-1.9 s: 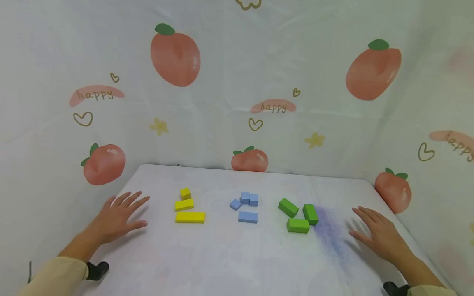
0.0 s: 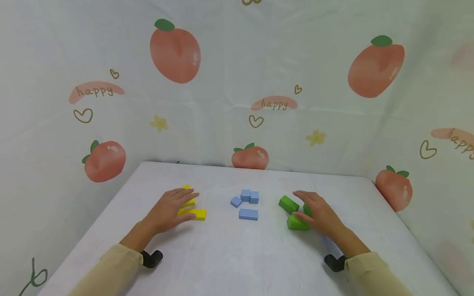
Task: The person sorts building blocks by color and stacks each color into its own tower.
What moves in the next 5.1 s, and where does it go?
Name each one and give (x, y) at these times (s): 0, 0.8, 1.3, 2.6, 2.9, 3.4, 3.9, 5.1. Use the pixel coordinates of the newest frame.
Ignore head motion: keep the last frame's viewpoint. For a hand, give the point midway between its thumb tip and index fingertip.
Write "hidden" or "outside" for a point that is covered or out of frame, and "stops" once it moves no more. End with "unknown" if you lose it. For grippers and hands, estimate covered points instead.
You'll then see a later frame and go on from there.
left hand: (194, 207) (212, 209) (224, 209) (239, 211) (240, 212) (240, 213) (240, 211) (239, 208)
right hand: (293, 205) (274, 205) (266, 207) (255, 213) (254, 215) (254, 215) (254, 212) (252, 209)

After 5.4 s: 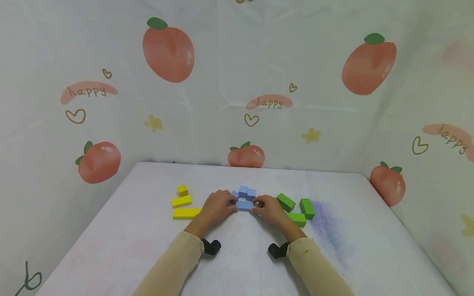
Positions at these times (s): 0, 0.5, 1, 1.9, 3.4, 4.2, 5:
blue cube: (243, 192) (243, 192) (243, 192) (243, 192) (242, 194) (241, 200) (241, 202)
left hand: (236, 207) (236, 206) (234, 199) (238, 191) (238, 193) (237, 199) (236, 201)

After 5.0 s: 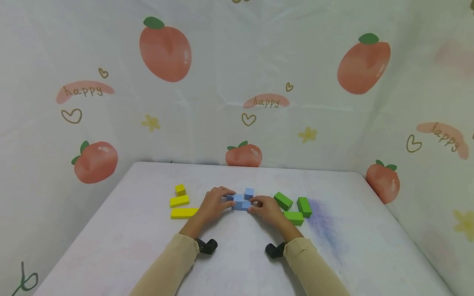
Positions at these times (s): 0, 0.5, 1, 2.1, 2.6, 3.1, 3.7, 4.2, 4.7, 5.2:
blue cube: (249, 193) (249, 193) (249, 193) (249, 193) (249, 193) (249, 193) (249, 193) (248, 190) (243, 184) (239, 186)
left hand: (234, 200) (233, 197) (233, 192) (245, 188) (246, 190) (245, 192) (245, 192) (243, 188) (238, 184) (234, 185)

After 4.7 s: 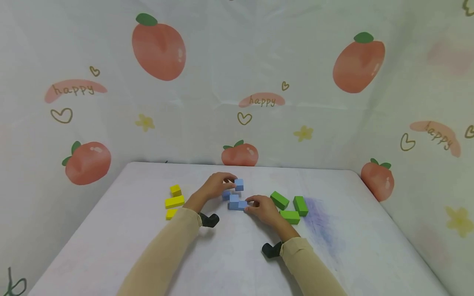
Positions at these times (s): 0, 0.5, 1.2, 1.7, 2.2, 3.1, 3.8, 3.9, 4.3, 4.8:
blue cube: (239, 184) (236, 186) (233, 193) stops
left hand: (234, 184) (230, 185) (228, 191) (230, 194) (229, 194) (230, 197) (227, 195) (227, 194) stops

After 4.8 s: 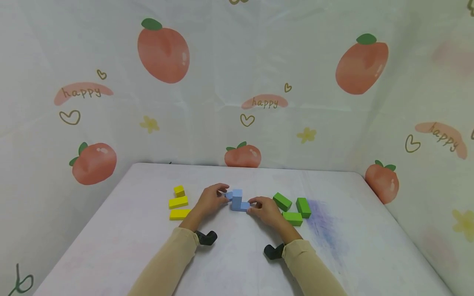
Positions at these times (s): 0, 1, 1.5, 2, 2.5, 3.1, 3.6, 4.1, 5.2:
small flat blue block: (229, 196) (229, 192) (230, 185) (233, 185) (237, 189) stops
left hand: (226, 194) (225, 190) (225, 184) (228, 185) (232, 189) (234, 190) (234, 192) (234, 193) (228, 194)

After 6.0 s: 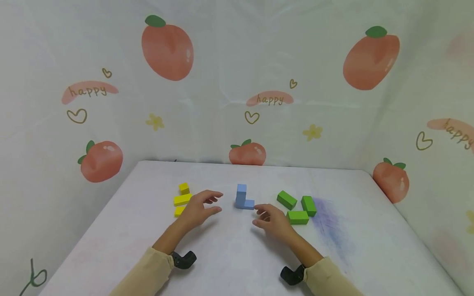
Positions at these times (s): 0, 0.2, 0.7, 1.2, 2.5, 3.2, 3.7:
long yellow block: (180, 211) (180, 211) (180, 211) (180, 211) (191, 210) (196, 208) (195, 209)
left hand: (219, 203) (214, 206) (199, 210) (183, 211) (173, 212) (180, 209) (181, 208)
right hand: (251, 216) (245, 220) (232, 225) (221, 222) (200, 212) (205, 210) (205, 209)

